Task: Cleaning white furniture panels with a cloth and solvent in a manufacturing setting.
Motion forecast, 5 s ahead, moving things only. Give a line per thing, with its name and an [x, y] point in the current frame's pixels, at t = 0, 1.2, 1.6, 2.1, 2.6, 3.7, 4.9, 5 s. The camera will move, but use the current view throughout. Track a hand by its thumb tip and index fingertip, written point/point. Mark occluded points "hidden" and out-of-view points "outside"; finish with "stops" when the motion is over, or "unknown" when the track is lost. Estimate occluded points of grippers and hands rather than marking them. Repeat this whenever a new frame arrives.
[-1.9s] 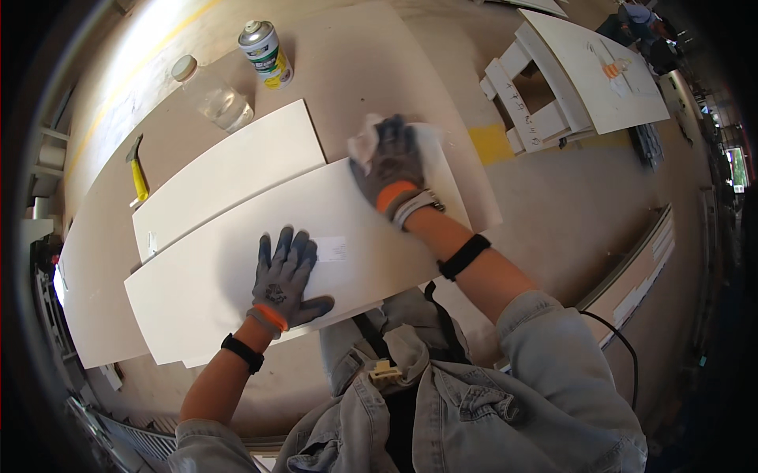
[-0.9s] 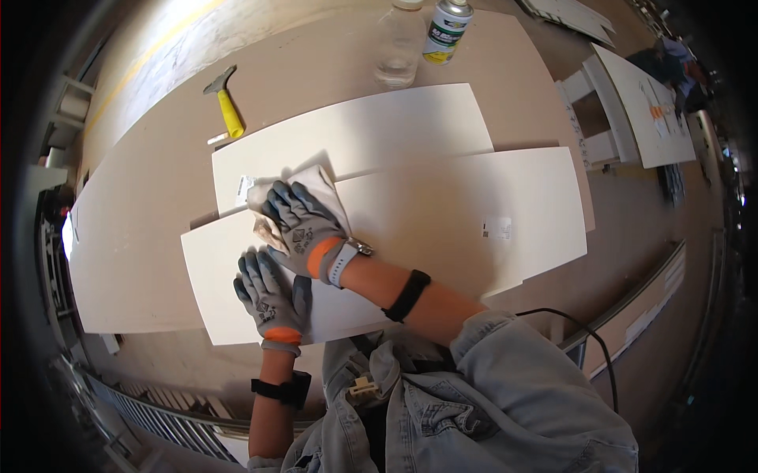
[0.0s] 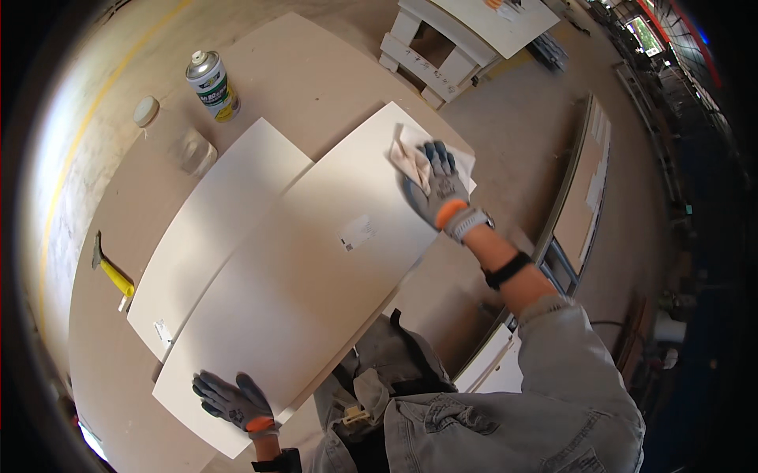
off-white cleaning cloth: [416, 157] [390, 100] [366, 110] [357, 103] [470, 89] [332, 175] [263, 402] [278, 384]
right hand: [404, 184]/[418, 150] [382, 112]/[390, 95] [362, 118]/[364, 105] [367, 101]/[372, 92] [457, 101]/[454, 96] [371, 137]/[343, 134] [282, 410]/[257, 383] [286, 399]/[261, 369]

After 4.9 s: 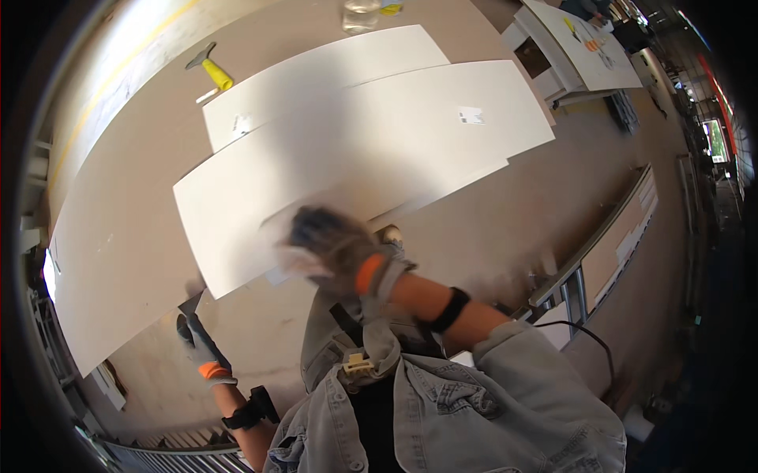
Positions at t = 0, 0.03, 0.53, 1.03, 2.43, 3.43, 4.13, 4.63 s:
off-white cleaning cloth: [296, 246] [324, 232] [235, 198] [285, 308] [554, 231] [541, 224] [554, 221] [535, 194]
long white furniture panel: [367, 160] [367, 160] [367, 160] [367, 160] [392, 144] [414, 36] [390, 121] [404, 118]
left hand: [190, 315]/[188, 308] [189, 319]/[189, 312] [202, 303]/[225, 282] [181, 326]/[204, 301] [395, 219]/[386, 177] [380, 3]/[326, 7] [346, 72]/[317, 81] [374, 27]/[329, 1]
right hand: [312, 264]/[304, 220] [321, 255]/[316, 209] [233, 225]/[222, 189] [296, 280]/[285, 280] [578, 237]/[565, 217] [576, 232]/[559, 207] [586, 239]/[574, 211] [577, 207]/[559, 182]

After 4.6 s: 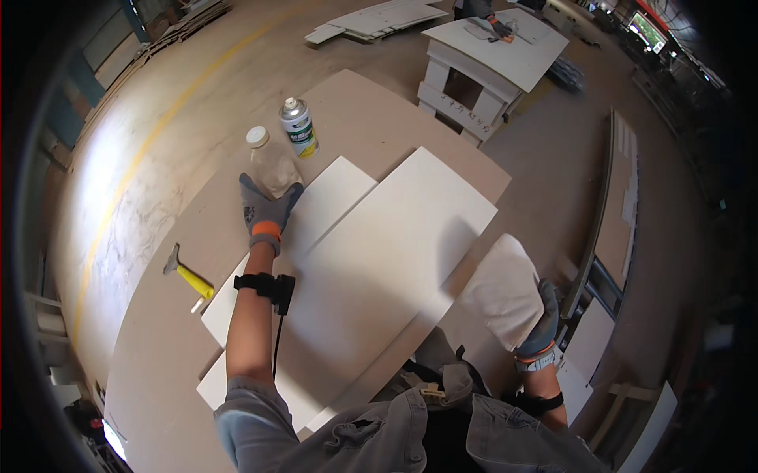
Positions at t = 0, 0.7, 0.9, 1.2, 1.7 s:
off-white cleaning cloth: [502, 290] [496, 237] [465, 227] [457, 233] [456, 232]
clear plastic solvent bottle: [272, 167] [387, 187] [405, 188] [405, 181] [394, 228]
left hand: [294, 186]/[243, 176] [362, 202]/[360, 161] [359, 201]/[388, 166] [349, 193]/[385, 165] [378, 260]/[364, 210]
right hand: [547, 282]/[522, 264] [532, 228]/[502, 212] [499, 206]/[464, 195] [493, 211]/[454, 201] [489, 200]/[444, 194]

